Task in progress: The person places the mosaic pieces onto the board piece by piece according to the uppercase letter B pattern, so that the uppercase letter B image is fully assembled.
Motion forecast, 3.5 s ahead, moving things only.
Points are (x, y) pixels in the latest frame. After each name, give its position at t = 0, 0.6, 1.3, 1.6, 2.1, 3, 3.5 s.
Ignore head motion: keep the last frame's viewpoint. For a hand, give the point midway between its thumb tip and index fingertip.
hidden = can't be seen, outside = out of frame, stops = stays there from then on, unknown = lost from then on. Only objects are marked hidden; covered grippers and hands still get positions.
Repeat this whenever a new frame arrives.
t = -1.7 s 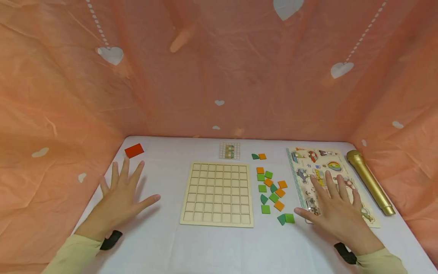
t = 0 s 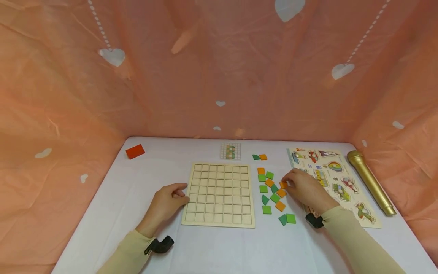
orange square tile: (283, 185) (269, 179) (226, 175) (218, 173) (212, 174) stops
right hand: (281, 186) (266, 181) (224, 176) (216, 174) (210, 175) (211, 175) (214, 174)

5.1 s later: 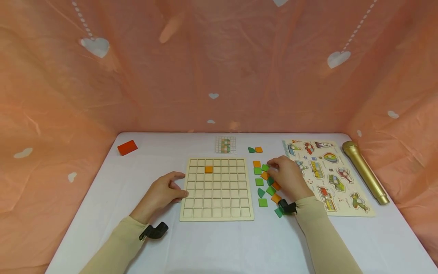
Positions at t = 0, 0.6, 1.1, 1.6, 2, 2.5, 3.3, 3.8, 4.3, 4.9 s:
light green square tile: (265, 167) (265, 168) (265, 168) (262, 166) (236, 166) (218, 169) stops
dark green quarter-circle tile: (251, 150) (251, 150) (251, 150) (251, 150) (251, 150) (251, 150) (251, 150) (251, 149) (251, 149) (244, 155)
right hand: (266, 167) (266, 168) (265, 168) (263, 167) (235, 167) (217, 169) (215, 169) (238, 154) (247, 151) (240, 157)

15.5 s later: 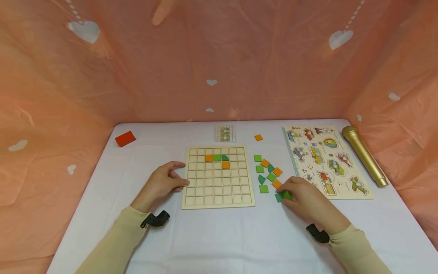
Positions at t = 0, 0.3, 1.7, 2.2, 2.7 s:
dark green quarter-circle tile: (279, 197) (276, 195) (225, 173) stops
right hand: (277, 197) (273, 197) (222, 173) stops

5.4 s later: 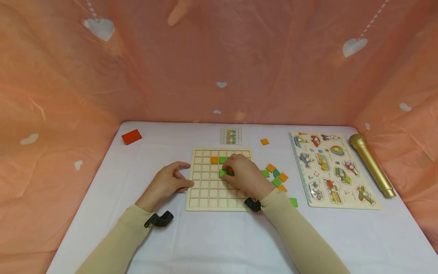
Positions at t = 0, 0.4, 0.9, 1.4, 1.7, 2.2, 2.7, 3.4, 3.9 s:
light green square tile: (266, 174) (266, 174) (266, 174) (266, 174) (266, 174) (266, 174) (265, 173) (262, 173) (230, 166)
right hand: (220, 174) (220, 176) (219, 176) (219, 176) (221, 175) (254, 170) (262, 174) (260, 174) (228, 168)

